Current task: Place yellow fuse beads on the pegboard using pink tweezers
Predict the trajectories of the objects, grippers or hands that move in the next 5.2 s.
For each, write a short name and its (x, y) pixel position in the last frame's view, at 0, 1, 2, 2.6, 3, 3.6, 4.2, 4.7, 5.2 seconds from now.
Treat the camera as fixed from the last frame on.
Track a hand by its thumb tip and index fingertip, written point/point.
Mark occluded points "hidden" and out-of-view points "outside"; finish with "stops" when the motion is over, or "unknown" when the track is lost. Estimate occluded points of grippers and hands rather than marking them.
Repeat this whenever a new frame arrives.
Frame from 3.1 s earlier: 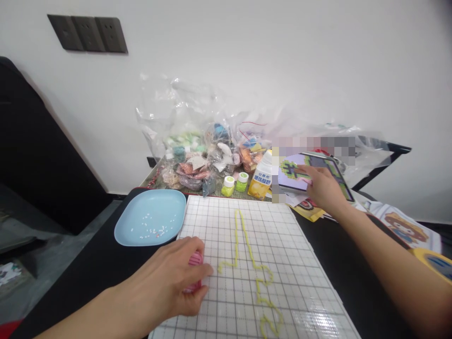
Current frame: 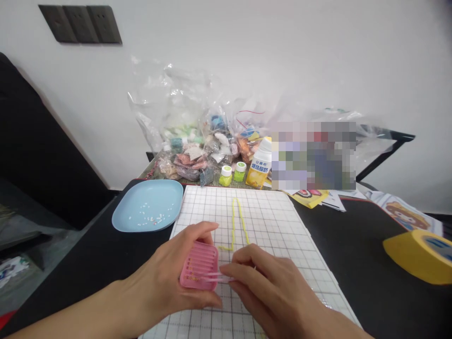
pink ridged bead tray: (199, 266) (193, 260) (193, 262) (198, 261) (199, 262) (198, 259) (192, 253) stops
pink tweezers: (215, 277) (231, 255) (234, 248) (217, 266) (209, 272) (231, 259) (241, 252) (242, 248) (238, 250)
left hand: (217, 295)/(218, 227) (195, 273)/(199, 279) (192, 266)/(209, 251) (215, 289)/(217, 225) (220, 295)/(217, 224) (210, 275)/(214, 227) (202, 255)/(213, 235) (195, 260)/(207, 261) (197, 262)/(206, 264)
right hand: (241, 281)/(221, 274) (249, 259)/(234, 255) (250, 253)/(239, 246) (247, 272)/(225, 263) (243, 280)/(219, 270) (256, 264)/(237, 257) (255, 255)/(245, 253) (255, 251)/(245, 250) (250, 253)/(242, 253)

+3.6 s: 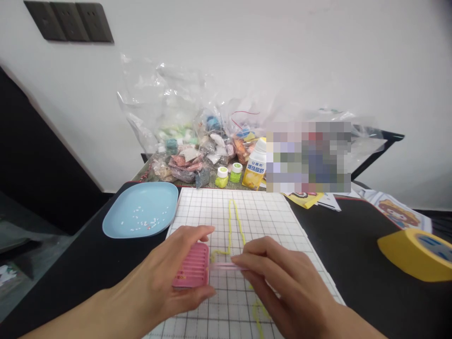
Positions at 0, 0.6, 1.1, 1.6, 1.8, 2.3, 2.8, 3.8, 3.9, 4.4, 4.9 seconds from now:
pink ridged bead tray: (193, 266) (187, 259) (187, 256) (187, 258) (187, 258) (187, 258) (188, 258) (188, 257) (188, 258) (190, 262) (191, 262)
pink tweezers: (227, 266) (237, 257) (238, 253) (235, 255) (235, 256) (235, 257) (235, 257) (231, 261) stops
left hand: (206, 283)/(209, 231) (197, 261)/(208, 241) (190, 266)/(203, 268) (192, 269)/(202, 271) (192, 268)/(202, 271) (191, 268)/(201, 271) (192, 270)/(202, 273) (193, 270)/(199, 274) (193, 272)/(201, 274) (192, 275)/(201, 279) (190, 278)/(202, 279)
right hand: (253, 270)/(233, 263) (251, 260)/(242, 259) (252, 256)/(241, 255) (247, 257)/(238, 258) (247, 258)/(237, 257) (246, 258)/(237, 259) (246, 257)/(238, 261) (243, 262)/(234, 265) stops

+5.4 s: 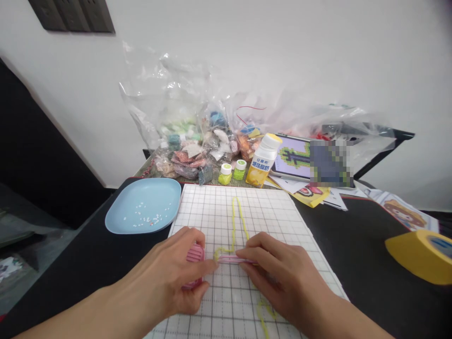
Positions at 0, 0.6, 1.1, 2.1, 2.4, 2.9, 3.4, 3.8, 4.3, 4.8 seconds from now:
pink ridged bead tray: (194, 259) (197, 268) (202, 277) (195, 268) (195, 268) (195, 264) stops
pink tweezers: (234, 259) (232, 265) (215, 281) (240, 258) (242, 254) (241, 256) (238, 258) stops
left hand: (194, 277)/(210, 273) (202, 282)/(216, 240) (230, 325)/(220, 230) (199, 273)/(219, 245) (199, 274)/(217, 260) (201, 286)/(209, 287) (200, 283)/(208, 288) (199, 282)/(210, 285) (199, 278)/(216, 277) (198, 282)/(211, 282)
right hand: (246, 262)/(234, 258) (249, 268)/(239, 261) (242, 284)/(221, 277) (257, 263)/(245, 257) (255, 258)/(247, 256) (253, 259)/(245, 257) (251, 261)/(242, 264) (248, 264)/(237, 263) (247, 264)/(236, 260) (248, 261)/(238, 258)

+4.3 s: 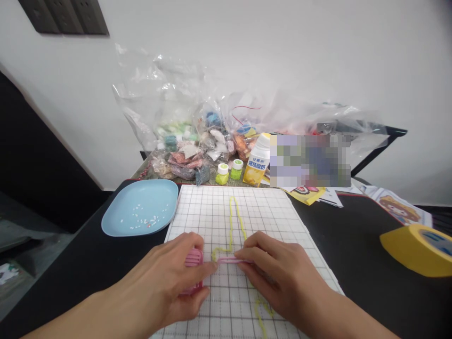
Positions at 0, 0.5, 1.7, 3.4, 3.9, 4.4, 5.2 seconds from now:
pink ridged bead tray: (193, 264) (192, 264) (199, 274) (193, 270) (193, 268) stops
pink tweezers: (232, 259) (233, 257) (207, 275) (240, 254) (240, 255) (240, 254) (236, 260)
left hand: (196, 279)/(213, 277) (195, 283)/(209, 282) (218, 314)/(213, 227) (202, 280)/(211, 281) (203, 286)/(208, 288) (200, 279)/(209, 286) (197, 281)/(207, 288)
right hand: (243, 263)/(233, 260) (244, 261)/(235, 258) (236, 282)/(214, 277) (251, 257)/(244, 257) (249, 257)/(243, 259) (250, 257)/(243, 258) (246, 260)/(239, 263)

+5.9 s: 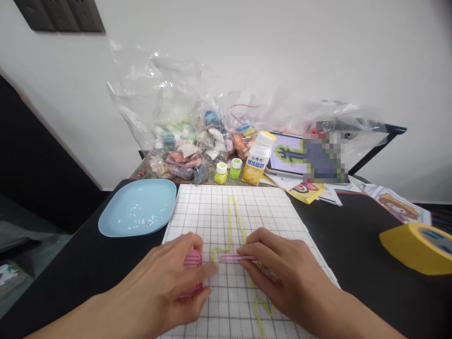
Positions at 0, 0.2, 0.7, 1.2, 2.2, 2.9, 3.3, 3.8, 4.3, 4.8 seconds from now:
pink ridged bead tray: (191, 266) (191, 278) (193, 275) (195, 275) (193, 278) (194, 269) (194, 270) (193, 276) (193, 270) (195, 274)
pink tweezers: (234, 257) (236, 254) (214, 283) (209, 285) (236, 259) (233, 258) (234, 257) (240, 250) (227, 268) (206, 283)
left hand: (197, 281)/(213, 281) (196, 281)/(216, 266) (211, 303)/(209, 237) (216, 304)/(212, 235) (195, 285)/(218, 272) (200, 284)/(219, 273) (199, 283)/(218, 271) (197, 285)/(214, 256) (212, 292)/(206, 233) (214, 299)/(208, 230)
right hand: (245, 259)/(236, 258) (247, 257)/(238, 254) (238, 289)/(216, 280) (236, 291)/(214, 284) (245, 261)/(238, 264) (244, 261)/(236, 262) (245, 260)/(237, 260) (249, 254)/(240, 249) (244, 273)/(227, 263) (240, 289)/(212, 281)

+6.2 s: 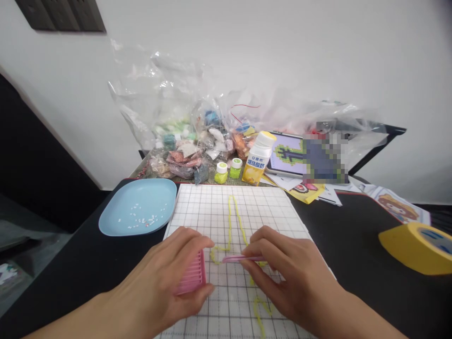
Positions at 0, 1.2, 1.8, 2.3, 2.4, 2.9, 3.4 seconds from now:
pink tweezers: (241, 258) (240, 258) (240, 258) (235, 261) (224, 272) (205, 285) (205, 287)
left hand: (200, 278)/(215, 249) (198, 281)/(215, 272) (196, 283)/(218, 275) (204, 287)/(216, 244) (208, 290)/(214, 237) (215, 301)/(214, 231) (215, 302)/(217, 232)
right hand: (246, 259)/(245, 261) (243, 259)/(245, 264) (242, 258)/(243, 261) (247, 266)/(237, 260) (246, 275)/(227, 267) (234, 298)/(209, 287) (237, 290)/(214, 287)

